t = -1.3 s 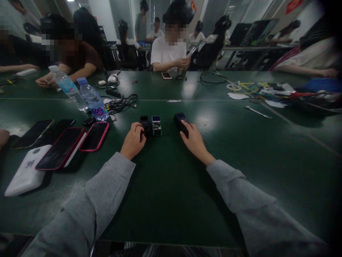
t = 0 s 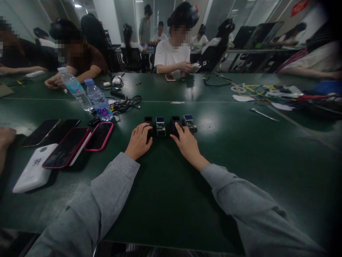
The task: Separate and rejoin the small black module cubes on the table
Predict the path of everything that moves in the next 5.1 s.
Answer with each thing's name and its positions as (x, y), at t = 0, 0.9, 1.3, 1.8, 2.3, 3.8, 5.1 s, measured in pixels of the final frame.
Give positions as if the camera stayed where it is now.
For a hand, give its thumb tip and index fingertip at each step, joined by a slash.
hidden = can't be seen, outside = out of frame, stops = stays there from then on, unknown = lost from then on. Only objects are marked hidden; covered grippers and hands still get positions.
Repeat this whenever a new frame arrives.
right hand: (173, 134)/(176, 124) (168, 139)/(163, 129) (165, 142)/(160, 130) (188, 133)/(186, 122) (190, 135)/(189, 125) (192, 134)/(190, 125) (190, 135)/(192, 128)

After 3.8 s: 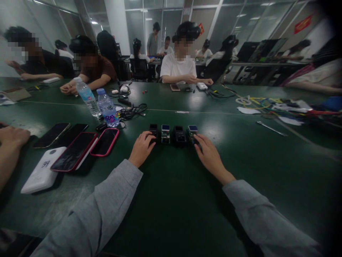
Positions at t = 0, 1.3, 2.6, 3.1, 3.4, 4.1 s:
black plastic module shell: (180, 135) (180, 135) (180, 135) (180, 135) (180, 135) (186, 139)
circuit module with small screen: (193, 134) (196, 136) (280, 164) hidden hidden hidden
left hand: (154, 143)/(155, 138) (154, 143)/(155, 138) (155, 143)/(155, 137) (154, 143)/(154, 136) (155, 142)/(154, 136) (144, 131)/(144, 133)
right hand: (196, 145)/(194, 135) (194, 145)/(196, 138) (272, 167)/(284, 161) unknown

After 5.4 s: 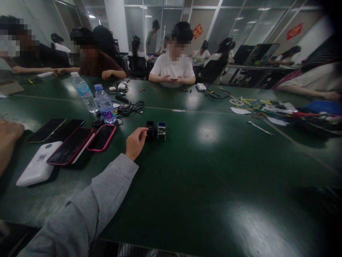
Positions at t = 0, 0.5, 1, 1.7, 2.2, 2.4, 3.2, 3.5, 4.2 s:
circuit module with small screen: (161, 131) (161, 131) (161, 131) (161, 131) (168, 135) stops
black plastic module shell: hidden hidden (262, 173) (186, 128) stops
left hand: (145, 133)/(147, 130) (146, 133)/(148, 131) (147, 134)/(149, 131) (149, 134)/(150, 131) (155, 141)/(157, 137) (156, 143)/(159, 141) (157, 144)/(158, 134) (157, 144)/(158, 137) (157, 144)/(158, 139)

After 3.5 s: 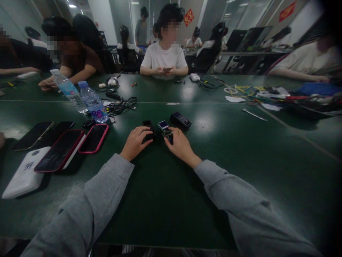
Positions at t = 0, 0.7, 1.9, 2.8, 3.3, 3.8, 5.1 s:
circuit module with small screen: (166, 131) (164, 131) (165, 131) (189, 138) hidden hidden hidden
left hand: (151, 141)/(153, 133) (151, 141)/(153, 135) (151, 141)/(150, 136) (151, 141)/(151, 136) (150, 139)/(152, 134) (144, 135)/(144, 125) (139, 132)/(142, 126)
right hand: (167, 138)/(168, 129) (164, 138)/(165, 131) (163, 141)/(166, 134) (191, 146)/(197, 137) unknown

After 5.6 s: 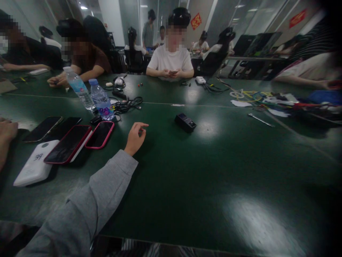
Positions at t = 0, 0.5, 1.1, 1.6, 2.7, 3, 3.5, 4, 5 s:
black plastic module shell: hidden (270, 175) (164, 133) (161, 132) (161, 131) (161, 131) (160, 130) (160, 129) (144, 123)
left hand: (144, 130)/(148, 126) (146, 131)/(150, 128) (150, 134)/(155, 130) (158, 141)/(159, 131) (159, 141)/(159, 137) (158, 141)/(160, 136) (159, 141)/(160, 138) (158, 140)/(159, 137) (146, 134)/(144, 130)

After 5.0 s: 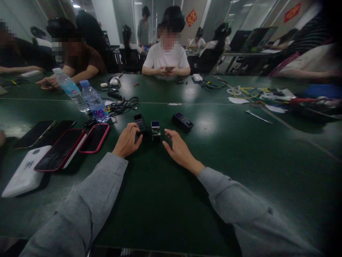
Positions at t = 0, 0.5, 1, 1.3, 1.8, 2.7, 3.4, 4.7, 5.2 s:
black plastic module shell: (139, 124) (144, 132) (144, 132) stops
black plastic module shell: (183, 122) (183, 122) (183, 122) (183, 122) (183, 122) (183, 122) (183, 122) (185, 128) (190, 121)
right hand: (164, 143)/(164, 130) (160, 148)/(154, 138) (161, 147)/(155, 136) (160, 147)/(155, 135) (160, 148)/(155, 135) (161, 147)/(155, 134) (172, 136)/(169, 124) (183, 135)/(188, 123) (186, 130)/(194, 116)

